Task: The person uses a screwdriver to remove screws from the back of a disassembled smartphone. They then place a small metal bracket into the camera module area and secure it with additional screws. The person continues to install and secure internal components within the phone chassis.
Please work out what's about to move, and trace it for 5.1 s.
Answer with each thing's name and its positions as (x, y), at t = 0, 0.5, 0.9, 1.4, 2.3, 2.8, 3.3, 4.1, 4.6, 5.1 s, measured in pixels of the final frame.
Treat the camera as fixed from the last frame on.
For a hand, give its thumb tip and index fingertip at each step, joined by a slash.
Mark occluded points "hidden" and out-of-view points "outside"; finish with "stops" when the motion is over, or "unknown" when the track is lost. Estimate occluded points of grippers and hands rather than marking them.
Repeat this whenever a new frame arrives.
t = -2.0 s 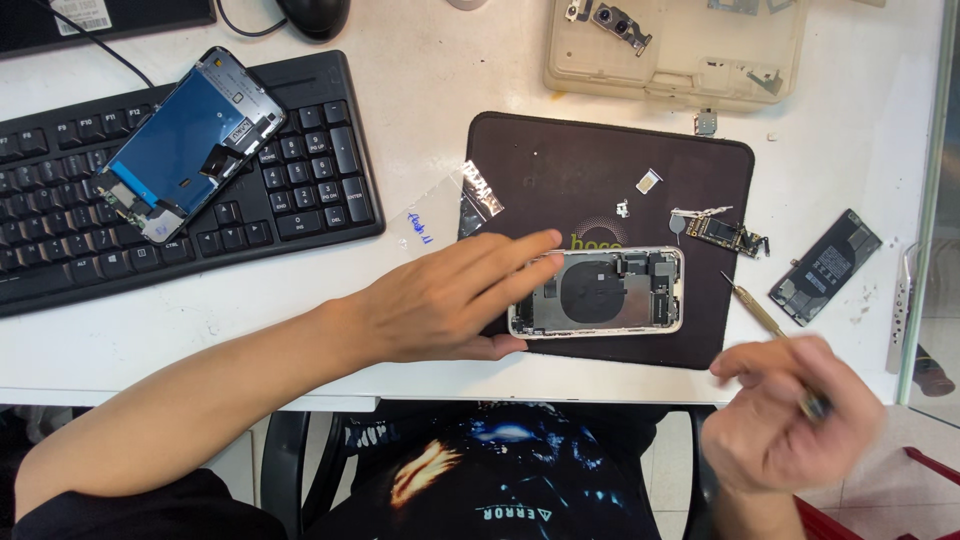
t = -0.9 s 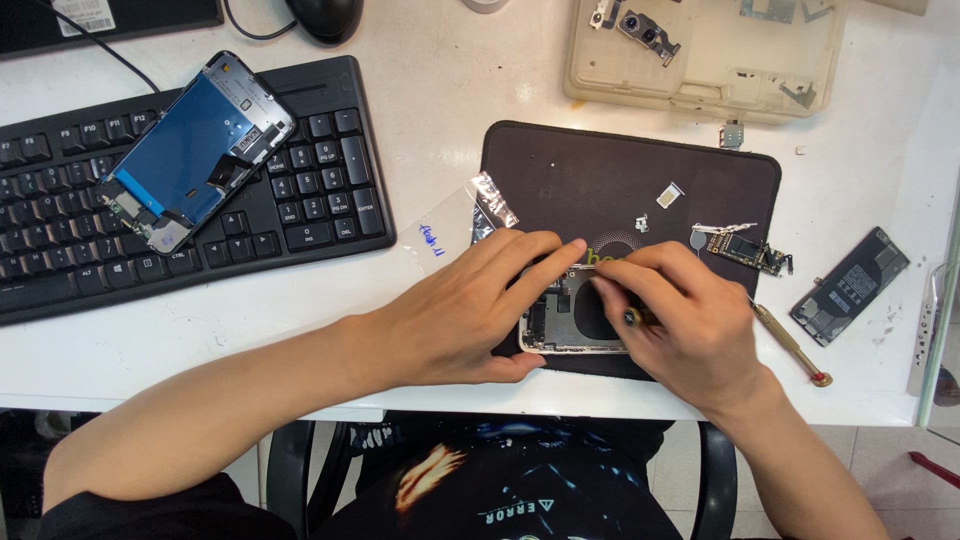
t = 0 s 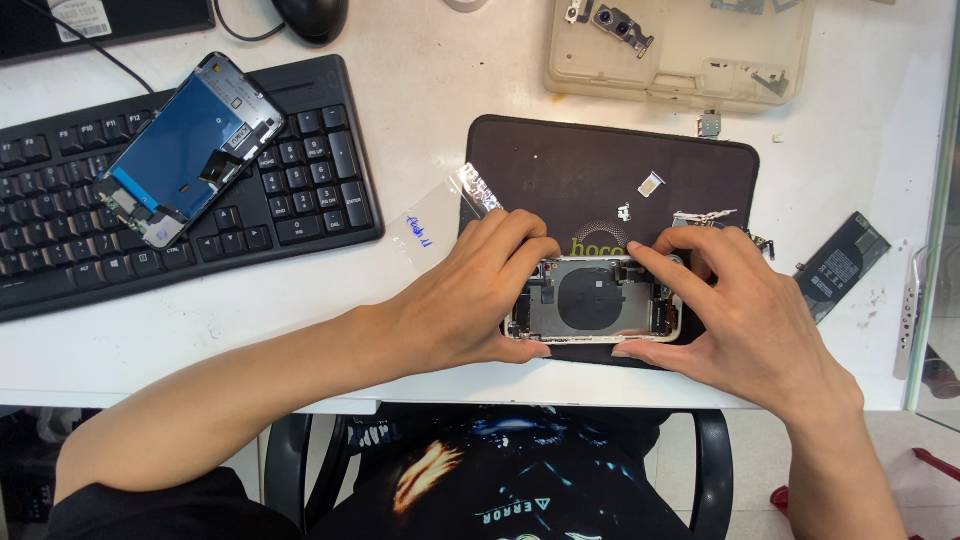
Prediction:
gold screwdriver with black cap: hidden hidden (694, 320) (680, 305) (690, 284) (581, 316) (579, 312) stops
left hand: (537, 360)/(553, 256) (512, 373)/(550, 247) (498, 352)/(522, 289) (497, 349)/(506, 302) (502, 320)/(515, 289) (507, 309)/(515, 282) (506, 321)/(517, 281) (530, 307)/(536, 280) (526, 317)/(521, 287) (517, 307)/(510, 292)
right hand: (622, 361)/(639, 255) (650, 331)/(667, 258) (571, 339)/(548, 310) (555, 322)/(540, 294) (553, 306)/(542, 280) (550, 292)/(551, 277) (551, 294)/(550, 279) (566, 288)/(554, 271) (553, 290)/(555, 279) (547, 313)/(552, 283)

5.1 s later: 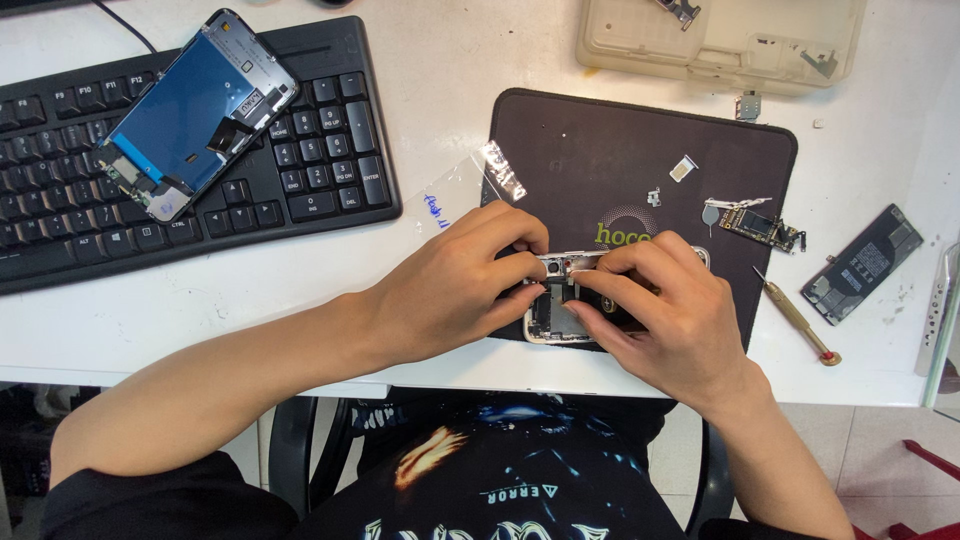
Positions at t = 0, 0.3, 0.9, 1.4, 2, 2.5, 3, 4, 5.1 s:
gold screwdriver with black cap: (610, 305) (608, 312) (712, 304) (709, 302) (720, 303) (614, 322) (715, 306) (709, 298) (708, 289)
left hand: (541, 303)/(535, 286) (544, 295)/(539, 280) (545, 299)/(537, 281) (547, 292)/(540, 276) (546, 287)/(538, 277) (544, 296)/(539, 279) (547, 294)/(533, 283) (543, 300)/(548, 282) (520, 350)/(539, 299)
right hand: (571, 308)/(579, 278) (573, 303)/(582, 278) (591, 303)/(581, 283) (580, 313)/(576, 292) (574, 321)/(580, 297) (569, 308)/(583, 284) (593, 310)/(579, 292) (576, 322)/(570, 298) (572, 311)/(561, 297)

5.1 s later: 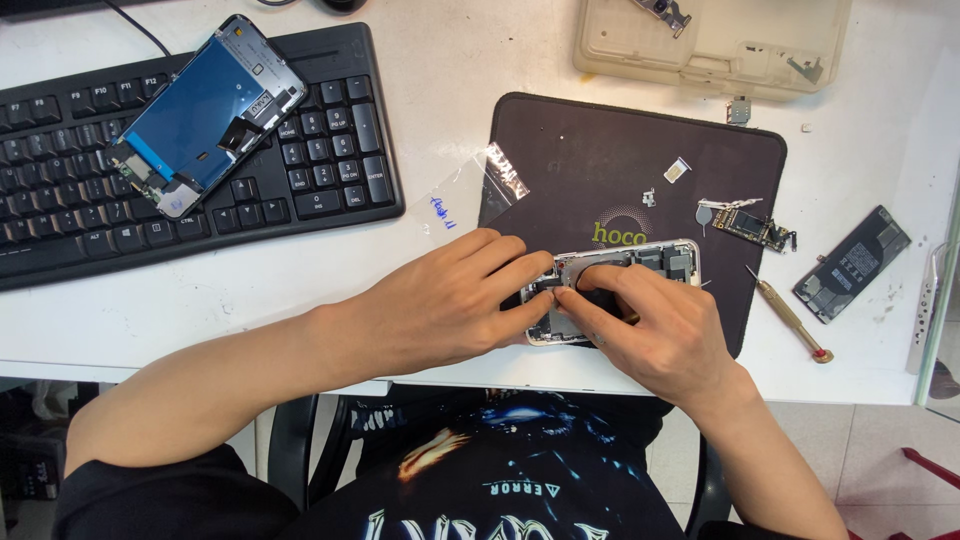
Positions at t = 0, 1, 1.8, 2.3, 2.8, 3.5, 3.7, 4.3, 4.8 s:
gold screwdriver with black cap: (703, 285) (596, 338) (806, 331) (853, 229) (710, 206) (783, 246) (780, 251) (680, 315) (701, 315)
small metal bracket: (648, 198) (648, 198) (648, 198) (648, 198) (647, 201) (596, 256) (595, 270) (596, 263) (595, 286)
left hand: (520, 345)/(539, 296) (520, 356)/(547, 277) (522, 333)/(550, 270) (531, 204)/(541, 188) (536, 259)/(532, 237) (584, 254)/(605, 242) (582, 272)/(593, 268) (579, 264)/(585, 266) (585, 275)/(602, 274)
right hand: (571, 308)/(561, 293) (575, 310)/(561, 294) (779, 270)/(789, 254) (792, 223)/(797, 193) (662, 211)/(664, 190) (629, 273)/(618, 261) (618, 286)/(616, 276) (604, 270)/(613, 252) (639, 306)/(622, 276)

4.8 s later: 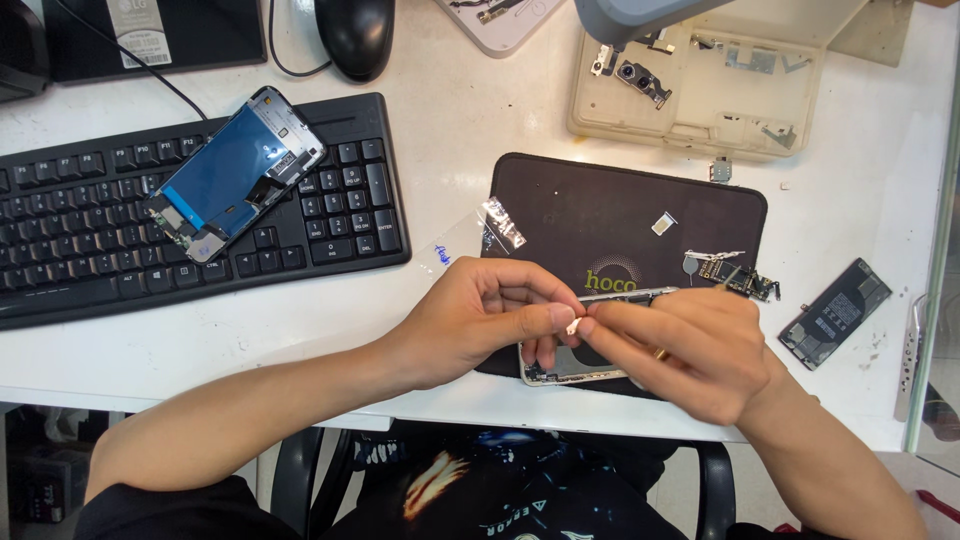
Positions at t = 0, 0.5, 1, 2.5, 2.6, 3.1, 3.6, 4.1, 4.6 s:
gold screwdriver with black cap: (662, 354) (648, 379) (627, 361) (604, 345) (603, 347) (599, 344) (596, 343) (614, 328) (611, 334)
small metal bracket: (573, 326) (582, 313) (572, 306) (547, 318) (546, 320) (550, 317) (554, 313) stops
left hand: (559, 316)/(577, 315) (559, 309)/(568, 303) (554, 306)/(568, 303) (522, 397)/(545, 345) (521, 395)/(548, 343) (524, 397)/(541, 323) (522, 389)/(523, 324) (527, 387)/(519, 321) (527, 381)/(516, 321)
right hand: (609, 345)/(590, 318) (576, 338)/(596, 312) (569, 311)/(579, 294) (567, 331)/(554, 317) (567, 331)/(553, 317) (554, 336)/(543, 324) (559, 326)/(544, 321) (588, 313)/(564, 302) (588, 318)/(564, 305)

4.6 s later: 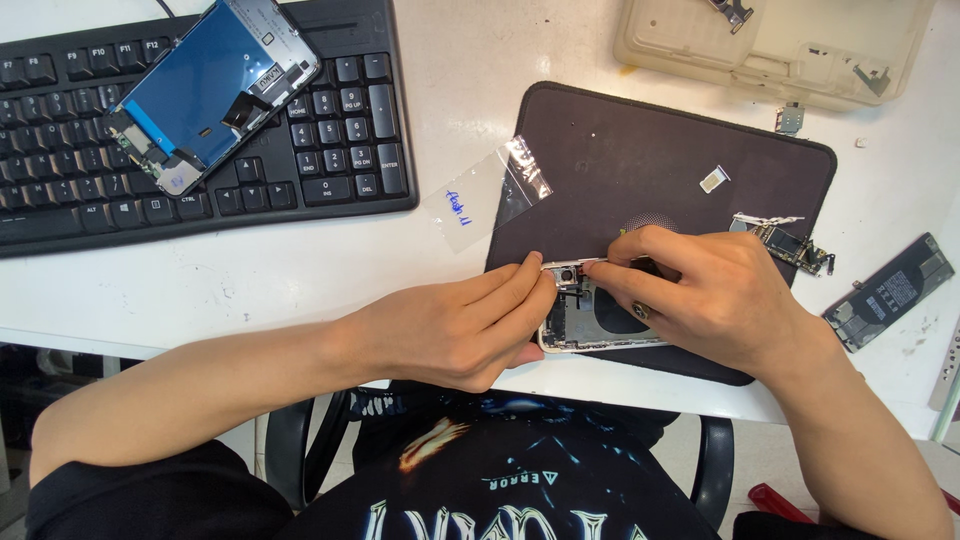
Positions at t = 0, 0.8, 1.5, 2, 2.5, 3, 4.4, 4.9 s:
gold screwdriver with black cap: (641, 306) (637, 305) (637, 303) (632, 304) (734, 266) (682, 361) (744, 314) (736, 330)
right hand: (614, 285)/(590, 270) (603, 292)/(596, 276) (597, 291)/(600, 275) (596, 294)/(595, 280) (609, 345)/(598, 323) (611, 337)/(604, 322) (586, 366)/(595, 301) (583, 359)/(589, 299)

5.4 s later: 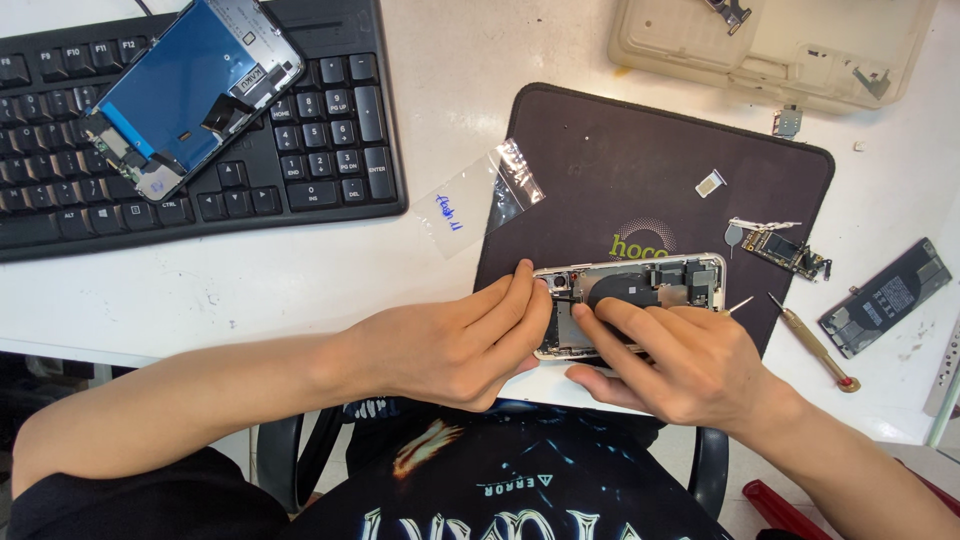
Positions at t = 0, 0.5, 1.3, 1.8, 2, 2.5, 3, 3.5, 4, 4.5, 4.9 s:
gold screwdriver with black cap: (726, 312) (724, 300) (729, 299) (729, 298) (728, 299) (617, 360) (617, 364) (725, 306) (610, 364) stops
left hand: (533, 351)/(525, 287) (535, 357)/(524, 291) (536, 361)/(524, 302) (533, 366)/(532, 307) (532, 367)/(533, 307) (534, 366)/(537, 312) (533, 365)/(535, 311) (534, 367)/(539, 311) (530, 364)/(532, 306) (531, 369)/(538, 314) (535, 369)/(537, 315)
right hand: (573, 361)/(587, 310) (568, 355)/(567, 311) (571, 353)/(564, 309) (572, 352)/(565, 310) (578, 349)/(572, 315) (582, 322)/(568, 299) (581, 322)/(574, 300) (580, 338)/(564, 311) (585, 335)/(557, 304) stops

